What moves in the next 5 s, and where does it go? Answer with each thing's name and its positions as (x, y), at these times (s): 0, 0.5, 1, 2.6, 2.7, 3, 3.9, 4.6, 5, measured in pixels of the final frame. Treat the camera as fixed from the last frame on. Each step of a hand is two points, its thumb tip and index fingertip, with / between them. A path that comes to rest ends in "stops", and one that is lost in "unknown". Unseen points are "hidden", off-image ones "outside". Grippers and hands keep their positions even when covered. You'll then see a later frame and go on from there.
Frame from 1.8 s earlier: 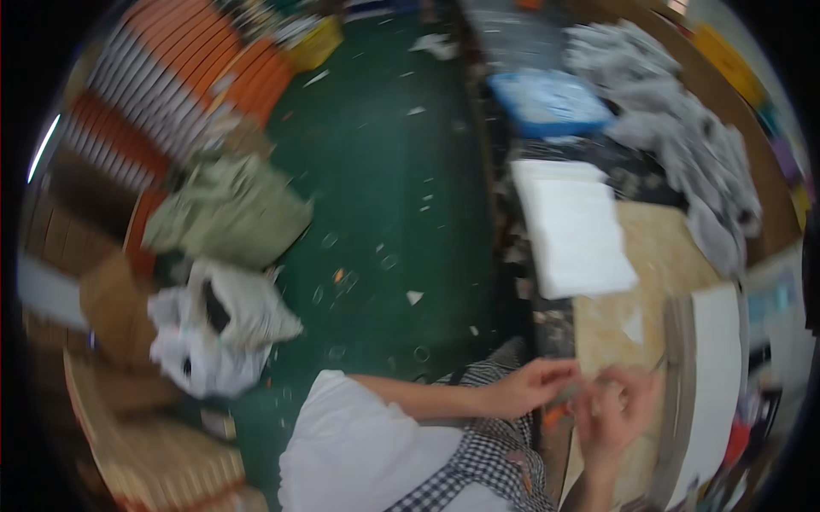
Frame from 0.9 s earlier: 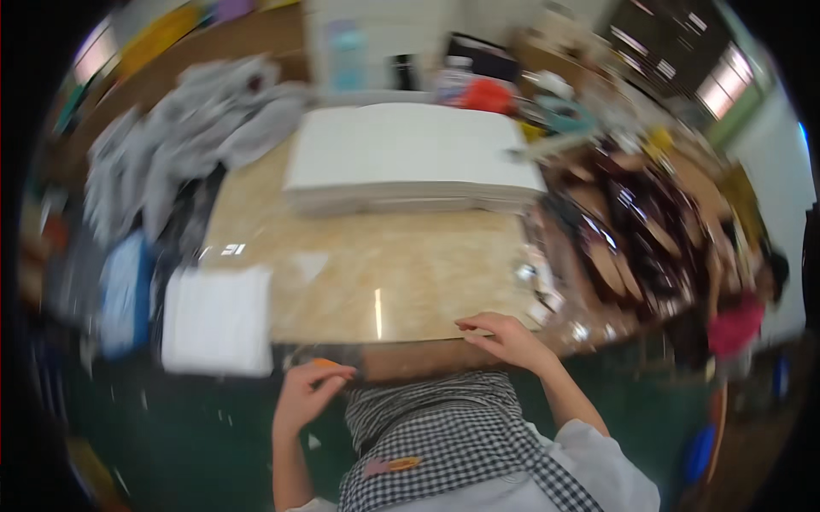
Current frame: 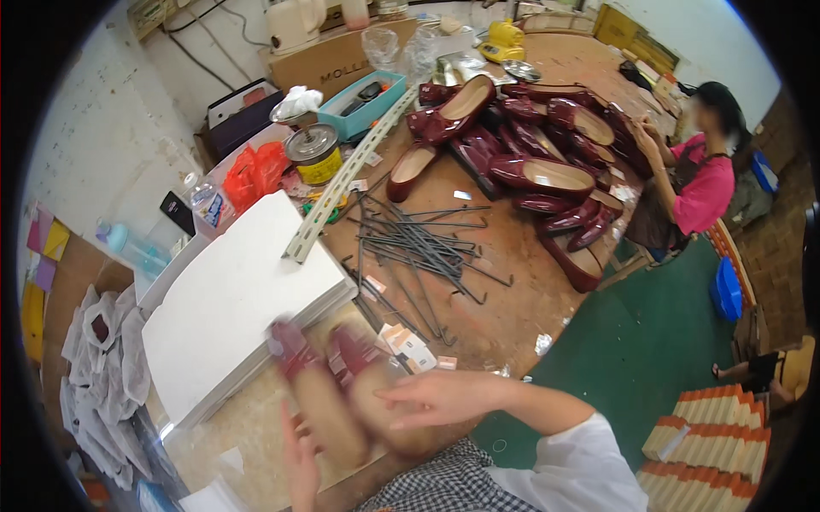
burgundy ballet flat: (316, 390) (268, 445) (263, 500) (262, 449) stops
burgundy ballet flat: (375, 388) (306, 435) (255, 462) (248, 457) stops
burgundy ballet flat: (410, 170) (400, 220) (449, 195) (332, 410) (324, 414) (344, 451) (317, 409) (300, 420) (300, 420)
white stuffing paper sheet: hidden hidden hidden hidden hidden (252, 394) (309, 402) (299, 393) (299, 393)
left hand: (313, 438)/(286, 403) (302, 457)/(286, 448) (284, 485)/(282, 465) (232, 365)/(203, 339) (221, 344)/(195, 317) (303, 397)/(296, 386) (394, 459)/(381, 458) (217, 326)/(192, 302) (350, 480)/(337, 461)
right hand: (401, 427)/(389, 405) (421, 217)/(436, 217) (473, 207)/(460, 203) (383, 412)/(377, 389) (374, 416)/(366, 392) (352, 399)/(349, 364) (335, 391)/(317, 378) (363, 401)/(351, 376) (343, 413)/(338, 404)

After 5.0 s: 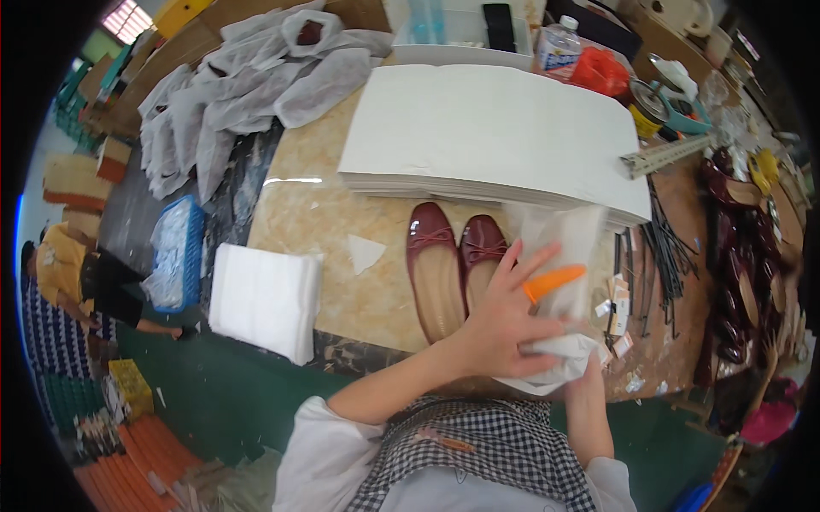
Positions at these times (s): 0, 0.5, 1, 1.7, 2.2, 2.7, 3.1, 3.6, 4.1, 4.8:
burgundy ballet flat: (434, 273) (434, 273) (434, 273) (434, 273) (427, 267) (423, 265) (427, 275) (431, 278) (432, 264) (379, 277)
burgundy ballet flat: (482, 262) (481, 282) stops
white stuffing paper sheet: (553, 297) (522, 274) (487, 269) stops
white stuffing paper sheet: hidden hidden hidden (573, 288) (448, 294) (416, 265) (420, 255) (434, 250) (436, 239) (397, 253)
black plastic shoe stick: hidden hidden hidden hidden hidden hidden hidden (596, 264) (455, 258) (374, 284)
left hand: (552, 372)/(568, 348) (509, 346)/(500, 332) (508, 377)/(491, 365) (549, 342)/(550, 323) (422, 284)/(433, 279) (467, 347)/(458, 337) (412, 314)/(402, 287) (404, 299)/(440, 290) (402, 298)/(415, 257) (458, 299)/(434, 261)
right hand: (570, 309)/(548, 296) (524, 299)/(520, 266) (489, 266)/(501, 228) (580, 299)/(562, 285) (463, 297)/(456, 257) (427, 262)/(434, 244) (592, 259)/(599, 245) (594, 306)/(600, 286) (473, 306)/(472, 279) (636, 291)/(643, 295)

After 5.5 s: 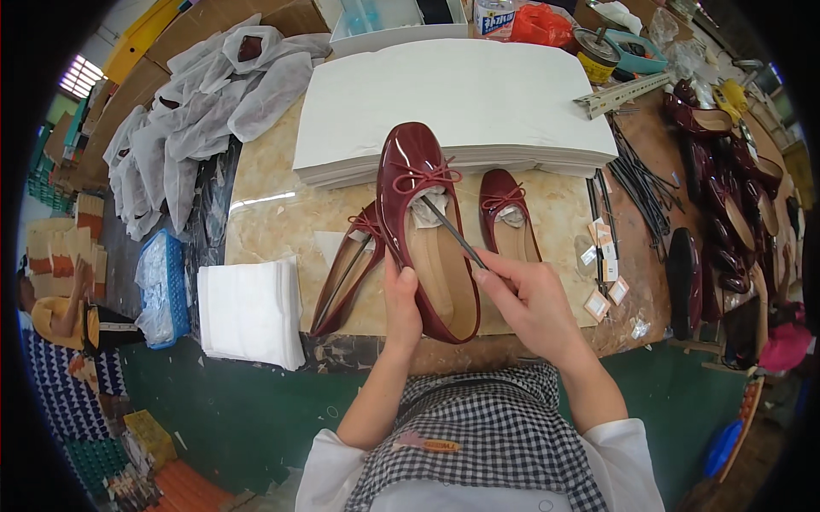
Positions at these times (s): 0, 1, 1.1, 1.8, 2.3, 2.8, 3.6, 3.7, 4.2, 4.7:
burgundy ballet flat: (427, 233) (235, 187) stops
burgundy ballet flat: (510, 230) (489, 255) (499, 255) (450, 239) (441, 232) (485, 283) (264, 142) (257, 190) stops
burgundy ballet flat with tag: (684, 282) (684, 282) (684, 282) (684, 282) (684, 282) (684, 282) (659, 288) (655, 267) (570, 243) (430, 265)
burgundy ballet flat: (711, 287) (711, 287) (711, 287) (711, 287) (711, 287) (711, 287) (711, 287) (711, 287) (687, 278) (646, 263)
white stuffing paper sheet: (510, 215) (499, 213) (513, 215) (455, 204) (445, 200) hidden hidden hidden hidden hidden
black plastic shoe stick: (454, 232) (395, 279) (395, 279) (395, 279) (395, 279) (395, 279) hidden hidden hidden hidden
black plastic shoe stick: hidden (610, 220) (604, 209) (639, 237) (474, 232) (490, 300) hidden hidden hidden hidden
left hand: (404, 264)/(403, 227) (467, 266)/(488, 251) (461, 265)/(499, 260) (405, 262)/(437, 244) (415, 271)/(421, 232) (460, 310)/(445, 276) (290, 155)/(282, 125) (441, 199)/(435, 152) (547, 240)/(555, 255) (406, 268)/(396, 248)
right hand: (482, 276)/(475, 251) (623, 237)/(617, 229) (634, 247)/(617, 232) (614, 256)/(615, 248) (495, 275)/(489, 248) (534, 303)/(531, 276) (669, 307)/(670, 307) (657, 297)/(655, 292) (669, 295)/(675, 290) (719, 248)/(718, 243)

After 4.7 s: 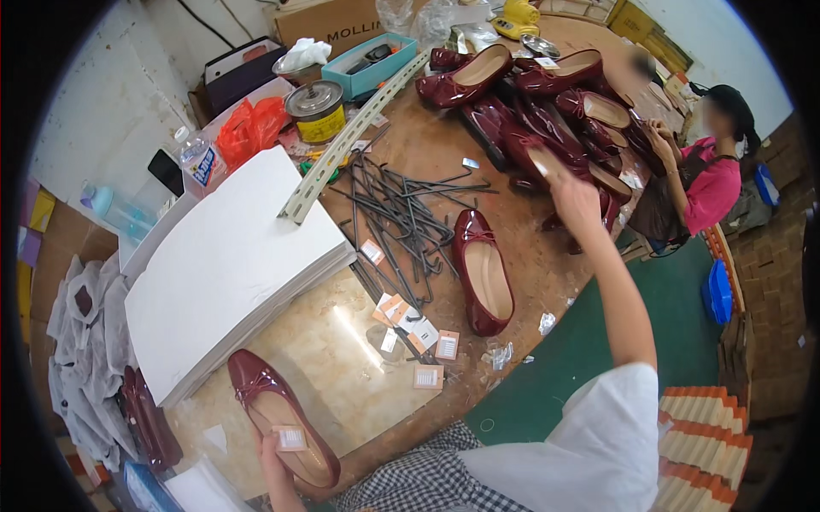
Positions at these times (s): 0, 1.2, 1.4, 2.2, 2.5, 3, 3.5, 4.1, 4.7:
burgundy ballet flat with tag: (282, 420) (257, 434) stops
burgundy ballet flat: (483, 271) (304, 399) (294, 404) (294, 404) (294, 404) (294, 404) (252, 426) (299, 401) (309, 383)
burgundy ballet flat with tag: (538, 160) (328, 356) (323, 368) (306, 373) (328, 361) (329, 365) (333, 368) (350, 362) (329, 367)
white stuffing paper sheet: hidden hidden hidden (311, 461) (322, 394) (305, 359) stops
left hand: (268, 433)/(258, 415) (280, 419)/(199, 381) (213, 289)/(181, 264) (317, 398)/(314, 378) (403, 409)/(372, 387) (410, 425)/(362, 387) (230, 485)/(230, 446) (320, 471)/(313, 446) (204, 293)/(191, 277)
right hand: (559, 194)/(555, 188) (346, 405)/(330, 367) (343, 403)/(330, 369) (358, 431)/(334, 385) (355, 367)/(339, 349) (325, 337)/(318, 304) (368, 363)/(362, 345) (392, 357)/(381, 339) (395, 374)/(385, 345)

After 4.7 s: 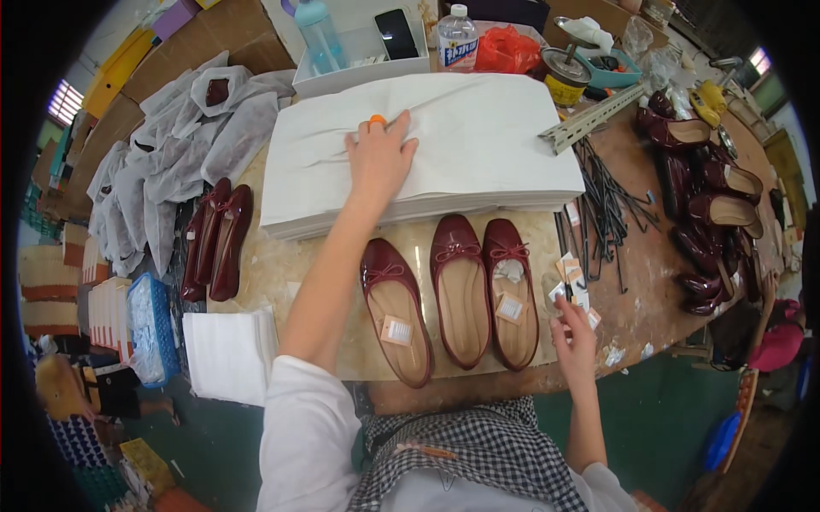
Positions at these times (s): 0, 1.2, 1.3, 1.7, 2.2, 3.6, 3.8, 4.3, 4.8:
burgundy ballet flat with tag: (396, 311) (396, 311) (396, 311) (396, 311) (396, 311) (397, 301) (378, 314) (378, 282) (393, 296)
white stuffing paper sheet: (410, 134) (457, 281) (460, 273) (459, 266) stops
white stuffing paper sheet: hidden hidden hidden hidden (484, 361) (390, 279) (373, 284) (377, 256) (389, 267)
black plastic shoe stick: hidden hidden hidden hidden hidden (594, 218) (599, 231) (408, 294) (400, 296)
left hand: (419, 148)/(411, 126) (500, 370)/(488, 360) (502, 372)/(489, 362) (414, 149)/(405, 115) (463, 365)/(458, 351) (380, 329)/(375, 303) (337, 329)/(387, 320) (345, 316)/(378, 287) (364, 334)/(403, 311)
right hand: (551, 324)/(558, 295) (456, 290)/(455, 257) (462, 269)/(465, 236) (510, 308)/(510, 280) (467, 343)/(453, 325) (587, 243)/(600, 247) (594, 262)/(600, 257) (437, 344)/(429, 317) (409, 345)/(413, 317)

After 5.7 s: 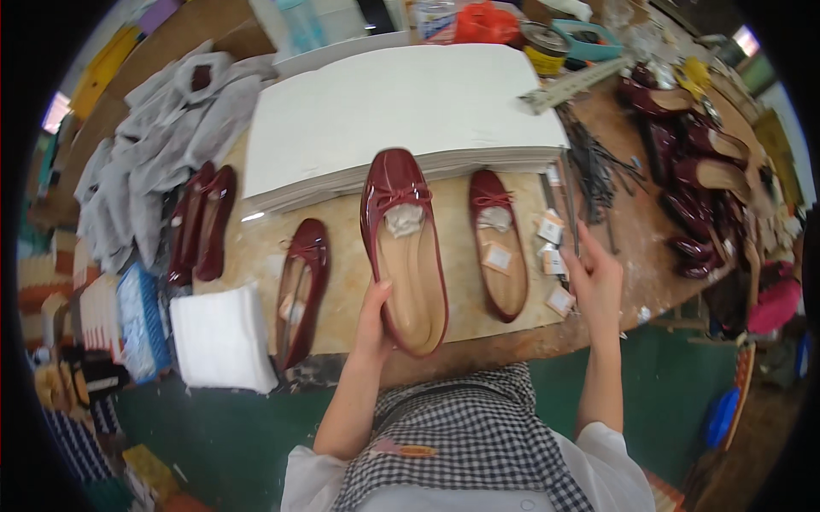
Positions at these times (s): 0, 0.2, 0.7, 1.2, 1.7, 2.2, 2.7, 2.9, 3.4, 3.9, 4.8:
burgundy ballet flat with tag: (301, 293) (301, 293) (301, 293) (301, 293) (301, 293) (301, 293) (301, 293) (301, 293) (285, 269) hidden hidden
burgundy ballet flat: (404, 251) (381, 243) (396, 256) (343, 286) (343, 286) (343, 286) (343, 286) (343, 286) (312, 258) hidden hidden
burgundy ballet flat with tag: (497, 244) (497, 244) (497, 244) (497, 244) (442, 257) (392, 250) (387, 261) (394, 266) (338, 302) (166, 216) (202, 197)
white stuffing paper sheet: (493, 219) (493, 219) (493, 219) (493, 219) (440, 220) (384, 216) (383, 223) hidden hidden hidden hidden
white stuffing paper sheet: (404, 220) (375, 213) (387, 220) hidden hidden hidden hidden hidden hidden hidden hidden
black plastic shoe stick: (570, 205) (430, 262) (414, 243) (343, 291) (343, 291) (343, 291) (343, 291) hidden hidden hidden hidden
black plastic shoe stick: hidden hidden hidden (560, 177) (620, 255) (482, 244) (406, 253) (392, 269) hidden hidden hidden
bunch of burgundy flats: hidden hidden hidden hidden hidden hidden hidden hidden (685, 154) (665, 140) (481, 228)
left hand: (378, 276)/(404, 267) (356, 269)/(377, 251) (376, 287)/(390, 263) (448, 272)/(430, 236) (403, 267)/(454, 267) (355, 278)/(388, 256) (360, 303)/(379, 269) (387, 308)/(387, 281) (303, 314)/(296, 292) (159, 222)/(150, 218) (435, 295)/(424, 267)
right hand: (560, 262)/(567, 232) (469, 318)/(456, 285) (425, 287)/(423, 258) (567, 194)/(574, 194) (626, 268)/(610, 251) (514, 285)/(510, 254) (420, 298)/(417, 263) (413, 318)/(411, 291) (548, 267)/(541, 247) (636, 153)/(667, 140) (471, 300)/(489, 273)

